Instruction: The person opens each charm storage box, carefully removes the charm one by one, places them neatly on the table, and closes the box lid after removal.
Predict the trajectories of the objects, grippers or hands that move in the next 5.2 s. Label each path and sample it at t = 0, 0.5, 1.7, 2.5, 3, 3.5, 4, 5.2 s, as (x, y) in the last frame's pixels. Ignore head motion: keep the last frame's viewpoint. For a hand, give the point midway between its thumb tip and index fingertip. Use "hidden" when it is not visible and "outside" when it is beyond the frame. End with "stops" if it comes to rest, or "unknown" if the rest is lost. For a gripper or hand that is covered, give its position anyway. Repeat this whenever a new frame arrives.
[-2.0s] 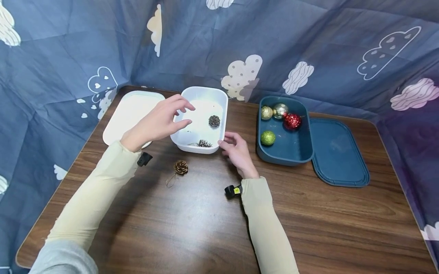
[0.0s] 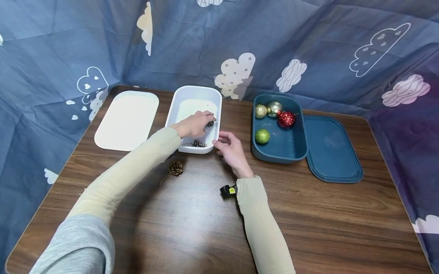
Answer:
dark brown pine cone: (210, 123) (206, 126) (199, 123) (198, 115) (197, 114) (197, 116) (191, 119) (188, 144)
left hand: (216, 126) (213, 127) (206, 125) (207, 116) (206, 114) (206, 115) (200, 117) (194, 143)

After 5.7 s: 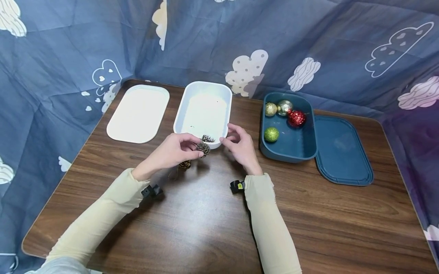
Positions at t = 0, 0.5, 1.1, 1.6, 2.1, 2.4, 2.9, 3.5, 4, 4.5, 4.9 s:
dark brown pine cone: (203, 148) (208, 157) (211, 163) stops
left hand: (209, 149) (216, 158) (219, 162) (220, 164) (220, 163) (220, 163) (220, 162) (210, 153) (205, 134) (210, 131) (212, 135)

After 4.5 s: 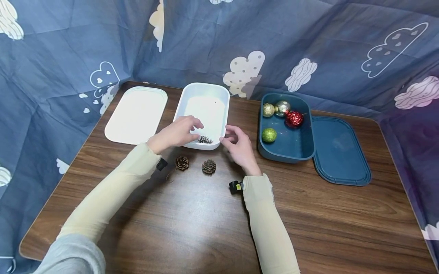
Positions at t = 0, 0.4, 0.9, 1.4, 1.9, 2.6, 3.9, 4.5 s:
white-tipped pine cone: (206, 140) (206, 140) (206, 139) (205, 139) (206, 139) (204, 133) (200, 114) (203, 118)
left hand: (208, 132) (210, 136) (210, 138) (211, 139) (210, 139) (209, 134) (207, 117) (210, 120)

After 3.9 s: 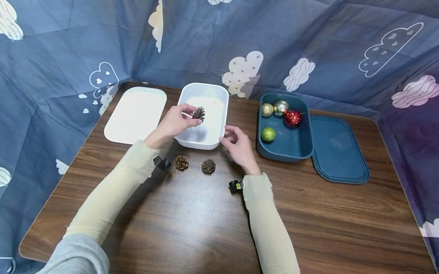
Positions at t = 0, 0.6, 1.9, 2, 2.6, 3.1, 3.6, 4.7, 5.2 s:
white-tipped pine cone: (199, 113) (202, 118) (230, 153) (231, 157) (232, 168) (232, 169) (232, 168) (235, 169) (236, 169)
left hand: (206, 116) (209, 119) (239, 153) (240, 156) (244, 166) (243, 168) (241, 171) (246, 165) (247, 154)
right hand: (229, 132) (229, 135) (301, 134) (310, 134) (330, 143) (326, 143) (324, 144) stops

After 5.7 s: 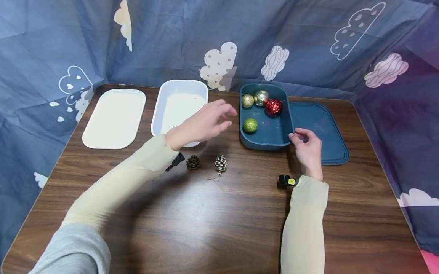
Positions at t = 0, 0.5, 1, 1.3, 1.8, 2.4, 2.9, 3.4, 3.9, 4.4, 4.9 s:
green glitter ball ornament: (250, 125) (250, 125) (252, 126) (252, 127) (252, 129) (254, 129) (255, 129) (257, 122) (252, 114) (247, 111) (244, 115)
left hand: (240, 120) (259, 119) (263, 126) (263, 130) (263, 131) (264, 129) (265, 129) (268, 125) (263, 115) (259, 111) (255, 115)

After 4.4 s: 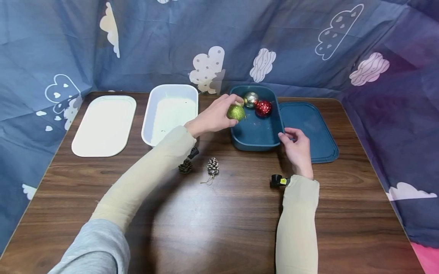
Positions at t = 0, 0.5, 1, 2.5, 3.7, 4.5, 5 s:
green glitter ball ornament: (236, 113) (233, 117) (231, 121) (231, 147) (241, 168) stops
left hand: (247, 112) (244, 117) (241, 121) (242, 147) (249, 169) stops

